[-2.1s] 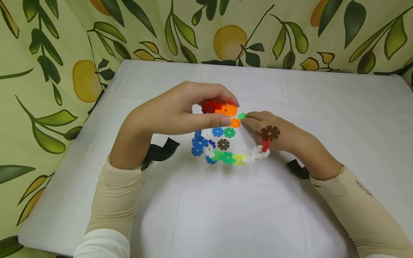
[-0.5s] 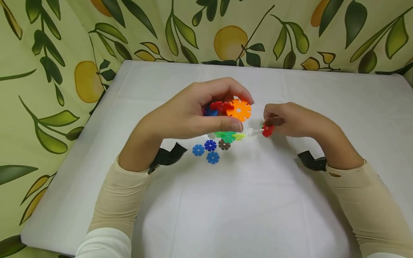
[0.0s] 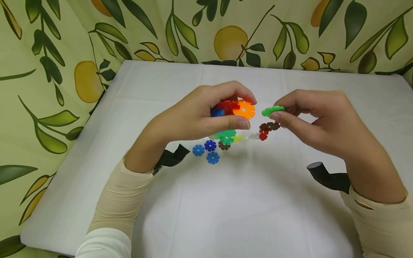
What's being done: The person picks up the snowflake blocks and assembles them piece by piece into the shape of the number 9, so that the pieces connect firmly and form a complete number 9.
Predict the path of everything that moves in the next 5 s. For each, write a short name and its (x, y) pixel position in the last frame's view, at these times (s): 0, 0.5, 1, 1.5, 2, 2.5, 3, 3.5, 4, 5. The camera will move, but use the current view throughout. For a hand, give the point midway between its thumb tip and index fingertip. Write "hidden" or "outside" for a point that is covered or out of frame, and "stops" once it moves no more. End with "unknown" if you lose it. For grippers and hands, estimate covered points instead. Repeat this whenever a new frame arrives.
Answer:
multicolored snowflake block assembly: (234, 125) (241, 133) (239, 133) (231, 133) (216, 127) (201, 134) (214, 118) (218, 118) (221, 122) (233, 135)
light green snowflake block: (273, 110) (269, 117) (262, 119) (248, 111) (225, 95) (216, 104) (211, 77) (217, 80) (223, 85) (240, 95)
blue snowflake block: (213, 158) (213, 158) (213, 158) (213, 158) (213, 158) (213, 158) (211, 163) (211, 170) (219, 184) (275, 105)
left hand: (253, 117) (262, 125) (258, 131) (247, 122) (226, 105) (215, 108) (215, 81) (218, 78) (222, 80) (244, 100)
right hand: (276, 118) (275, 129) (262, 128) (270, 106) (248, 134) (223, 163) (218, 172) (216, 178) (223, 189) (281, 109)

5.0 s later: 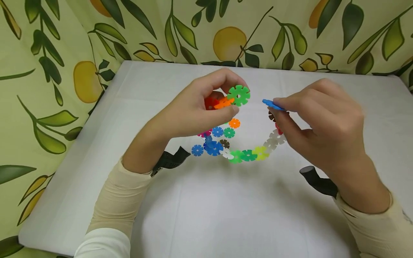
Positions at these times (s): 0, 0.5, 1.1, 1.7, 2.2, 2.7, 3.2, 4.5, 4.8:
multicolored snowflake block assembly: (232, 135) (236, 140) (233, 144) (242, 127) (241, 136) (225, 136) (240, 131) (248, 144) (245, 141)
light green snowflake block: (239, 95) (247, 102) (246, 116) (240, 92) (247, 106) (231, 100) (237, 89) (256, 109) (251, 104)
blue snowflake block: (274, 105) (270, 105) (256, 116) (256, 83) (264, 101) (276, 100) (286, 99) (265, 111) (262, 107)
left hand: (243, 100) (253, 108) (247, 113) (243, 85) (251, 99) (238, 92) (237, 81) (258, 104) (259, 102)
right hand: (280, 109) (275, 104) (270, 114) (282, 87) (265, 102) unknown

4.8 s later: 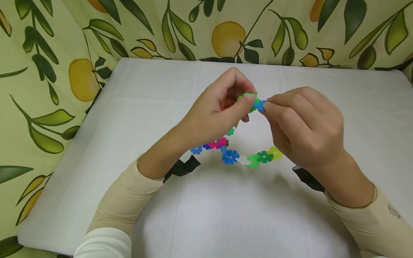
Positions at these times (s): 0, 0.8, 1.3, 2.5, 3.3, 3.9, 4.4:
multicolored snowflake block assembly: (244, 140) (222, 108) (224, 107) (221, 102) (232, 120) (236, 124) (246, 119)
light green snowflake block: (250, 102) (209, 88) (204, 98) (206, 94) (222, 102) (225, 105) (223, 93)
blue snowflake block: (260, 105) (224, 89) (221, 100) (221, 95) (236, 106) (240, 109) (240, 96)
brown snowflake block: (222, 143) (222, 143) (222, 144) (240, 162) (257, 109) (255, 109) (259, 96)
left hand: (257, 99) (235, 93) (235, 107) (234, 102) (247, 113) (251, 115) (253, 100)
right hand: (271, 106) (254, 116) (229, 152) (244, 162) (262, 109) (263, 110) unknown

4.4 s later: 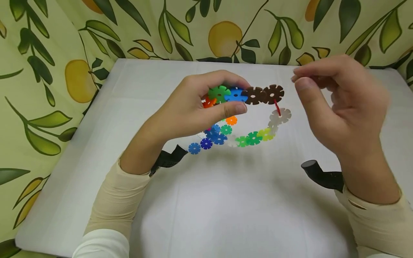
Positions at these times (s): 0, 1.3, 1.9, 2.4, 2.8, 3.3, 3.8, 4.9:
multicolored snowflake block assembly: (242, 118) (240, 128) (242, 133) (243, 142) (242, 130) (238, 132) (238, 133) (244, 145)
light green snowflake block: (219, 93) (225, 100) (229, 111) (232, 117) (220, 98) (228, 103) (233, 106) (248, 126)
blue snowflake block: (236, 96) (240, 101) (243, 106) (246, 112) (237, 98) (244, 105) (249, 109) (263, 132)
brown snowflake block: (254, 95) (257, 101) (255, 103) (254, 107) (274, 97) (256, 102) (245, 135) (245, 135)
left hand: (249, 99) (252, 106) (247, 101) (251, 110) (245, 103) (249, 107) (253, 112) (267, 135)

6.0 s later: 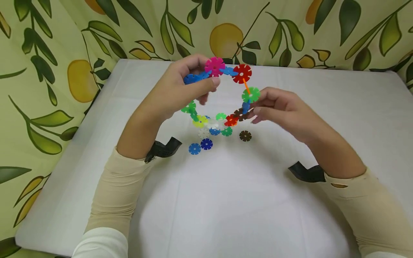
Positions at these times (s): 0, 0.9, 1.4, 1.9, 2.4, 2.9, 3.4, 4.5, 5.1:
multicolored snowflake block assembly: (218, 97) (222, 92) (234, 112) (238, 132) (231, 128) (231, 132) (229, 134) (229, 139) (223, 120)
light green snowflake block: (251, 95) (255, 86) (266, 100) (246, 118) (242, 102) (244, 107) (241, 111) (241, 117) (225, 105)
blue snowflake block: (246, 107) (251, 99) (252, 113) (254, 126) (254, 112) (254, 117) (252, 123) (252, 130) (238, 115)
brown snowflake block: (245, 135) (282, 80) (276, 110) (264, 129) (267, 99) (261, 106) (259, 110) (254, 121) (241, 105)
left hand: (220, 76) (215, 70) (236, 82) (249, 124) (245, 109) (248, 112) (246, 116) (247, 120) (239, 110)
right hand: (256, 108) (276, 96) (271, 123) (263, 139) (269, 102) (271, 105) (268, 106) (263, 112) (259, 107)

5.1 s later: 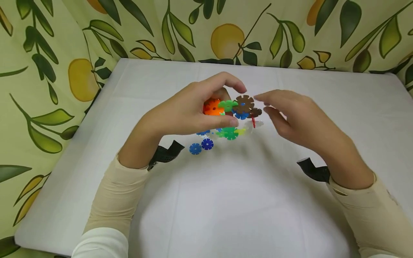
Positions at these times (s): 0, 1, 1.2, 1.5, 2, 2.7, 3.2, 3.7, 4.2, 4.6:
multicolored snowflake block assembly: (226, 120) (210, 129) (211, 131) (213, 130) (216, 117) (220, 122) (220, 128) (219, 127) (206, 123) (204, 126)
light green snowflake block: (228, 105) (211, 121) (213, 126) (215, 125) (217, 108) (224, 116) (223, 120) (222, 116) (208, 109) (205, 109)
blue snowflake block: (241, 115) hidden hidden hidden hidden hidden hidden (230, 126) (217, 121) (216, 121)
brown snowflake block: (244, 105) (223, 129) (224, 134) (227, 132) (231, 113) (237, 119) (236, 124) (236, 119) (221, 112) (218, 112)
dark green snowflake block: hidden (237, 141) (238, 142) (249, 148) (260, 116) (253, 121) (250, 125) (251, 119) (234, 113) (231, 111)
left hand: (242, 110) (229, 135) (230, 141) (231, 138) (235, 119) (242, 126) (243, 132) (238, 126) (223, 117) (220, 118)
right hand: (261, 107) (243, 149) (240, 146) (251, 152) (265, 120) (256, 129) (256, 133) (252, 125) (243, 123) (243, 128)

